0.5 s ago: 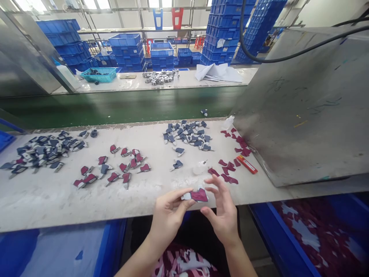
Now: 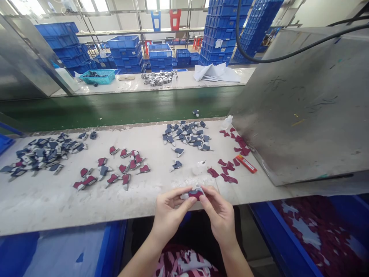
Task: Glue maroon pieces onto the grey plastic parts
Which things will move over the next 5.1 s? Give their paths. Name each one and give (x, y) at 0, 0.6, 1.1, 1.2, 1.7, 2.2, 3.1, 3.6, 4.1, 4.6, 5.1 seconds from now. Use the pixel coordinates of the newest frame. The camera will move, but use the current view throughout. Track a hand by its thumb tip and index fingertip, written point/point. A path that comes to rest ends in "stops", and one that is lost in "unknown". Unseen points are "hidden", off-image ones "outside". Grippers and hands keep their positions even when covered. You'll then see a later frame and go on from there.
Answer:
grey plastic part with maroon piece: (194, 194) (168, 185) hidden hidden hidden (113, 161) stops
clear glue bottle: (199, 168) (199, 168) (199, 168) (199, 168) (205, 190) (219, 197) (206, 191) (210, 192) (210, 196) (203, 192) (203, 192)
grey plastic part: (196, 113) (196, 113) (196, 113) (196, 113) (178, 104) (193, 173) (181, 183) stops
left hand: (196, 199)/(193, 189) (165, 185)/(166, 180) (131, 132)/(130, 131) (148, 124)/(147, 121) (177, 116)/(175, 112) (177, 170)/(182, 168) (176, 186)/(178, 183) stops
right hand: (200, 196)/(195, 190) (189, 194)/(183, 187) (189, 185)/(191, 171) (187, 184)/(191, 169) (201, 186)/(205, 180) (214, 197)/(213, 183) (198, 186)/(198, 185) (202, 187)/(202, 186) (201, 190)/(201, 191) (194, 186)/(194, 186) (195, 186)/(195, 189)

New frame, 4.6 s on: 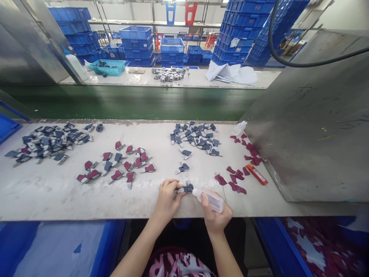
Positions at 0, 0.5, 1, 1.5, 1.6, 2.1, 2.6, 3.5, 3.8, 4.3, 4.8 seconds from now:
clear glue bottle: (212, 200) (212, 200) (232, 189) (203, 172) (203, 172) (217, 190) (218, 191) (198, 170) stops
grey plastic part: (187, 189) (188, 189) (188, 188) (190, 188) (190, 188) (189, 187) (188, 187) (193, 187) (194, 188) (198, 191) (198, 196)
maroon piece: (221, 179) (221, 179) (221, 179) (221, 179) (221, 179) (221, 179) (221, 179) (221, 179) (222, 179) (200, 196) (197, 197)
left hand: (182, 191)/(184, 190) (182, 191)/(184, 189) (183, 191)/(183, 190) (184, 191)/(184, 189) (184, 191)/(184, 188) (181, 190)/(183, 188) (181, 190)/(183, 188) (183, 188)/(183, 187) (183, 189)/(183, 188) (189, 194)/(190, 191) (195, 199)/(194, 197)
right hand: (203, 194)/(202, 193) (205, 194)/(203, 196) (225, 187)/(229, 187) (199, 173)/(204, 168) (197, 174)/(202, 169) (212, 187)/(211, 189) (212, 186)/(212, 190) (213, 176)/(221, 169) (225, 181)/(221, 179) (206, 196)/(202, 191) (205, 197)/(202, 198)

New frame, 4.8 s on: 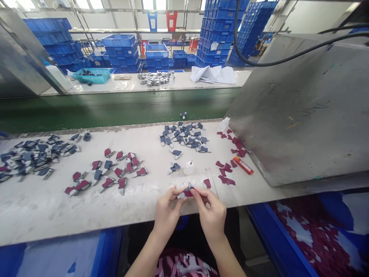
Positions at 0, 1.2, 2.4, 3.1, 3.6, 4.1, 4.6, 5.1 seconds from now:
clear glue bottle: (189, 168) (189, 168) (189, 168) (189, 168) (189, 168) (189, 168) (189, 168) (196, 181)
grey plastic part: (186, 192) (184, 195) (181, 191) (177, 199) (172, 193) (120, 184) hidden hidden
grey plastic part: (183, 115) (183, 115) (183, 115) (183, 115) (183, 115) (183, 115) (154, 116) (122, 117)
maroon piece: (189, 194) (185, 200) (181, 193) (179, 197) (172, 196) (122, 183) hidden hidden
left hand: (186, 196)/(185, 194) (184, 200)/(183, 192) (178, 198)/(180, 189) (179, 201)/(183, 195) (168, 199)/(170, 189) (116, 180)/(122, 180) (118, 126)/(112, 121) (129, 125)/(127, 125)
right hand: (193, 192)/(192, 194) (188, 198)/(184, 192) (181, 192)/(179, 187) (186, 195)/(177, 199) (176, 194)/(173, 189) (193, 194)/(191, 188) (181, 182)/(182, 168) (184, 184)/(191, 178)

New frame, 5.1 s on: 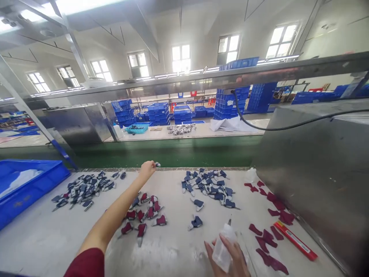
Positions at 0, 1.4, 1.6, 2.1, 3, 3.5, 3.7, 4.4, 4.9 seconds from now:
clear glue bottle: (224, 248) (229, 263) (231, 263) (234, 268) (220, 259) (229, 261) (233, 263) (174, 220) (176, 220)
grey plastic part: (156, 165) (194, 242) (194, 242) (193, 242) (190, 241) (190, 242) (189, 243) (194, 242) (199, 242)
left hand: (158, 168)/(156, 167) (189, 251)/(191, 250) (190, 251)/(191, 250) (190, 252)/(189, 252) (190, 253)/(189, 253) (191, 253)/(189, 253) (190, 253)/(189, 254) (188, 256)/(190, 254) (192, 248)/(188, 248)
right hand: (207, 246)/(215, 240) (218, 256)/(218, 253) (220, 254)/(220, 253) (225, 258)/(225, 259) (212, 252)/(211, 253) (219, 253)/(221, 258) (223, 252)/(226, 250) (172, 228)/(176, 207) (237, 259)/(235, 256)

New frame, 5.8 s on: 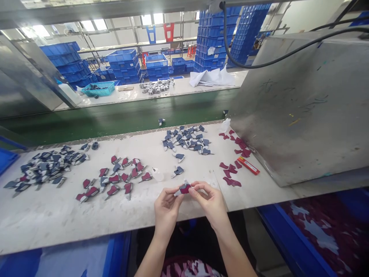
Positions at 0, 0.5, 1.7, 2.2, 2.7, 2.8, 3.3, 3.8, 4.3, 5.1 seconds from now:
grey plastic part: (184, 188) (184, 191) (183, 196) (197, 191) (218, 181) (216, 180) (214, 179) (214, 180) (207, 196) (203, 214)
grey plastic part: (161, 122) (161, 122) (161, 122) (161, 122) (121, 127) (122, 125) hidden hidden hidden hidden
grey plastic part: (226, 113) (226, 113) (226, 113) (226, 113) (226, 113) (226, 113) (201, 96) (233, 92) hidden hidden
maroon piece: (185, 189) (188, 193) hidden hidden (218, 184) (217, 182) (217, 181) (217, 180) (211, 195) (199, 202)
left hand: (184, 194)/(179, 192) (185, 193)/(178, 186) (188, 200)/(183, 193) (151, 181)/(150, 169) (129, 127)/(126, 125) (129, 126)/(126, 125) (183, 116)/(181, 113) (188, 120)/(188, 120) (195, 206)/(203, 194) (190, 212)/(200, 211)
right hand: (189, 188)/(192, 194) (191, 190)/(186, 185) (189, 192)/(185, 191) (198, 193)/(196, 188) (224, 181)/(219, 172) (222, 180)/(217, 171) (212, 178)/(213, 169) (211, 179)/(218, 169) (210, 201)/(202, 182) (198, 222)/(199, 211)

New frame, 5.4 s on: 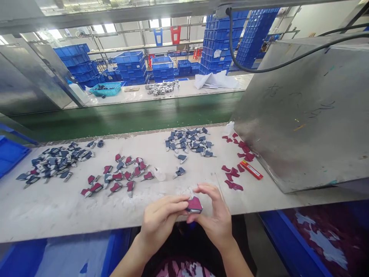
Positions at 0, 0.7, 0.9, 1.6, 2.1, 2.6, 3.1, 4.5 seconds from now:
clear glue bottle: (160, 175) (160, 175) (186, 183) (211, 192) (209, 191) (212, 193) (209, 195) (201, 173)
grey plastic part: (194, 205) (131, 168) hidden hidden hidden hidden hidden hidden
grey plastic part: (180, 172) (180, 172) (180, 172) (186, 185) stops
left hand: (184, 209)/(191, 208) (137, 171)/(138, 167) (168, 176)/(171, 169) (180, 187)/(182, 186) stops
right hand: (189, 208)/(197, 190) (154, 195)/(152, 179) (178, 191)/(181, 178) (203, 188)/(203, 185) (201, 187)/(200, 183) (204, 189)/(204, 186) (201, 191)/(201, 189) (196, 175)/(207, 170)

